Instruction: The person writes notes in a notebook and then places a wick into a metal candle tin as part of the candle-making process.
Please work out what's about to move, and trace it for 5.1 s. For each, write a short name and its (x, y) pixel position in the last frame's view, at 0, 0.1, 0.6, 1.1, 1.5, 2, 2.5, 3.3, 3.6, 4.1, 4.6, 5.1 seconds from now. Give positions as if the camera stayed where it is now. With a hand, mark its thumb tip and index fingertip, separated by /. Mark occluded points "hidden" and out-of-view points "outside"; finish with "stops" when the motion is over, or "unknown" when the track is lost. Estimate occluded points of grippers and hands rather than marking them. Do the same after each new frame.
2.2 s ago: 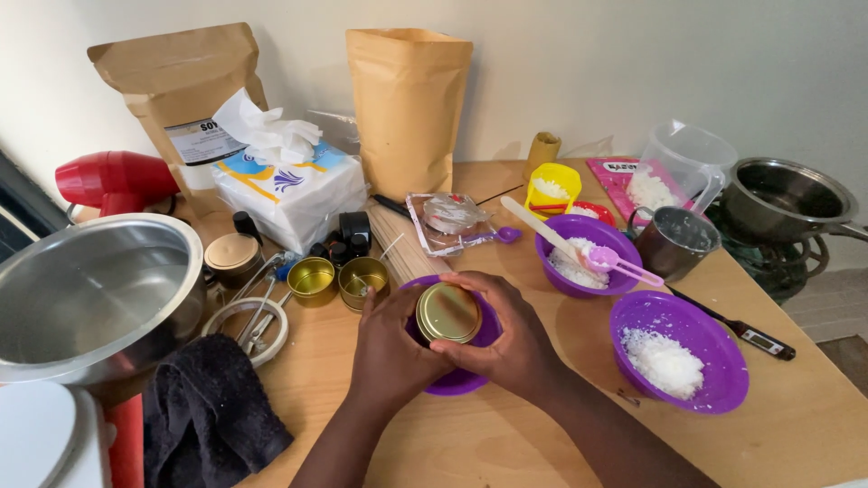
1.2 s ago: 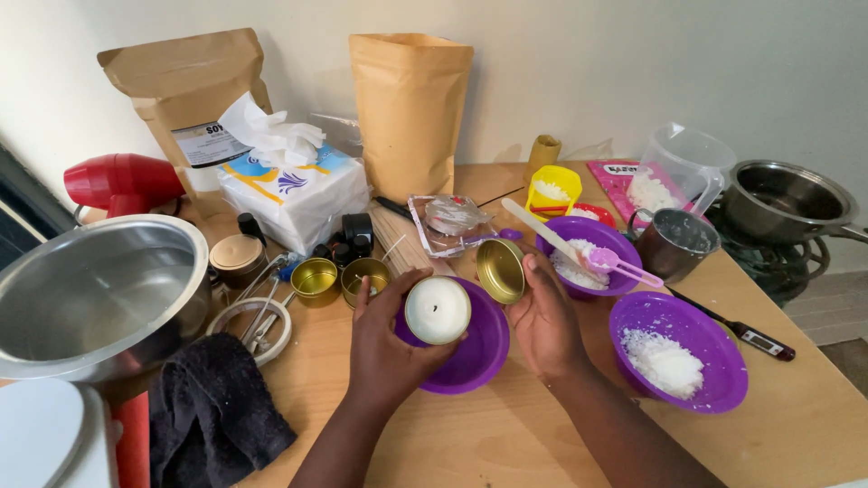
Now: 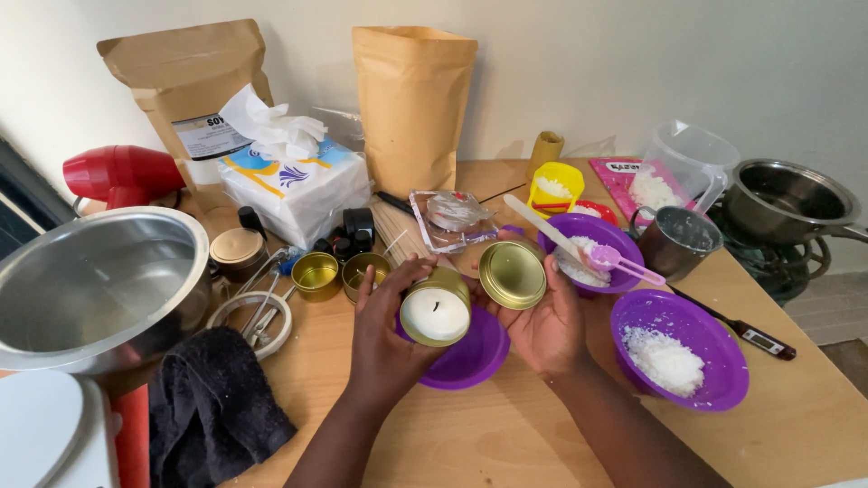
gold candle tin with white wax: (437, 310) (437, 311) (441, 310) (441, 309) (445, 312) (445, 309) (433, 302) (429, 300) (425, 299) (416, 296) (412, 294) (403, 285)
gold metal tin lid: (513, 274) (513, 274) (509, 272) (506, 274) (502, 275) (501, 272) (494, 280) (498, 280) (497, 281) (495, 281) (494, 281) (519, 253)
left hand: (463, 331)/(431, 276) (463, 331)/(432, 276) (466, 335)/(434, 269) (476, 342)/(434, 273) (481, 347)/(435, 282) (460, 330)/(431, 270) (440, 323)/(428, 269) (427, 318)/(424, 262) (428, 319)/(425, 264) (422, 309)/(425, 264) (421, 307)/(421, 263) (442, 307)/(368, 256)
right hand: (552, 259)/(502, 234) (552, 260)/(503, 235) (546, 256)/(500, 239) (542, 254)/(493, 243) (537, 255)/(492, 246) (536, 256)/(501, 237) (525, 267)/(499, 240) (529, 268)/(499, 241) (527, 268)/(498, 242) (527, 267)/(498, 241) (519, 273)/(499, 239) (503, 272)/(527, 234)

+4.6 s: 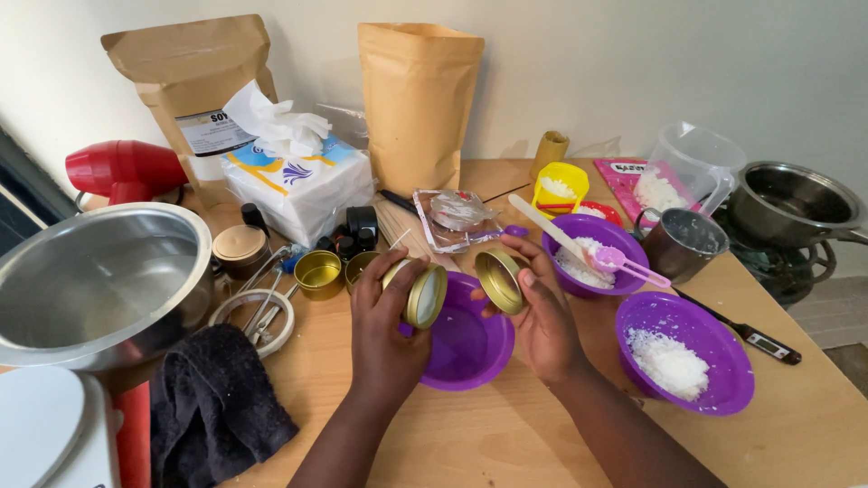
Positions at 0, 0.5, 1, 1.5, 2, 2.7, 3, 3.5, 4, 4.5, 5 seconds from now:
gold candle tin with white wax: (416, 293) (407, 283) (437, 301) (438, 297) (432, 296) (480, 283) (561, 252) (593, 258) (552, 260) (417, 278) (429, 297)
gold metal tin lid: (499, 281) (525, 253) (518, 268) (526, 283) (514, 299) (534, 294) hidden hidden hidden (524, 309) hidden
small teal lighter: hidden hidden hidden hidden hidden hidden hidden hidden (635, 175) (509, 233) (443, 278)
left hand: (424, 306)/(426, 262) (446, 306)/(372, 254) (470, 325)/(419, 273) (462, 326)/(418, 267) (445, 324)/(417, 261) (505, 310)/(467, 253) (581, 280)/(550, 224) (620, 284)/(581, 235) (580, 289)/(543, 233) (432, 305)/(400, 241) (431, 323)/(432, 265)
right hand: (525, 273)/(504, 239) (508, 272)/(532, 234) (497, 276)/(523, 244) (498, 296)/(523, 259) (499, 324)/(521, 306) (532, 310)/(537, 302) (640, 202)/(633, 215) (628, 228)/(632, 227) (631, 181)/(635, 181) (528, 202)/(487, 208) (441, 271)/(473, 313)

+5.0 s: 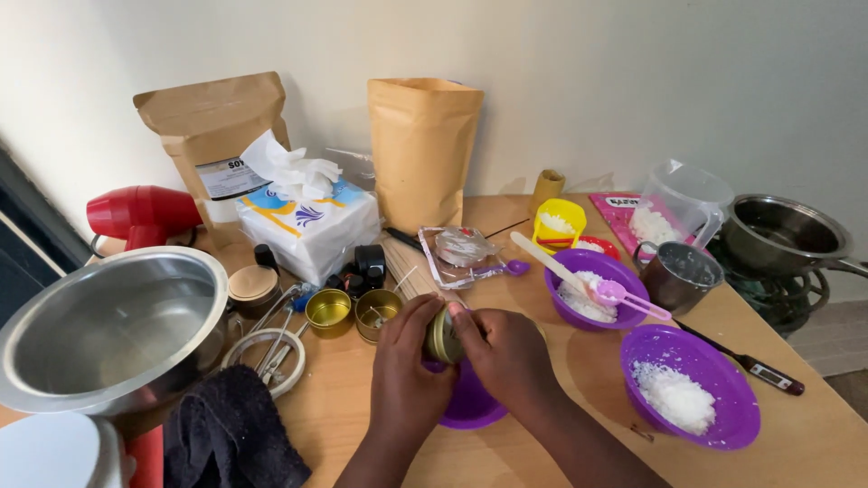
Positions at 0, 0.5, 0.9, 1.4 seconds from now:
small teal lighter: (454, 316) (478, 324) (482, 325) (467, 321)
right hand: (452, 310)/(484, 350) (464, 323)/(498, 347) (464, 318)/(496, 350) (467, 316)/(504, 347)

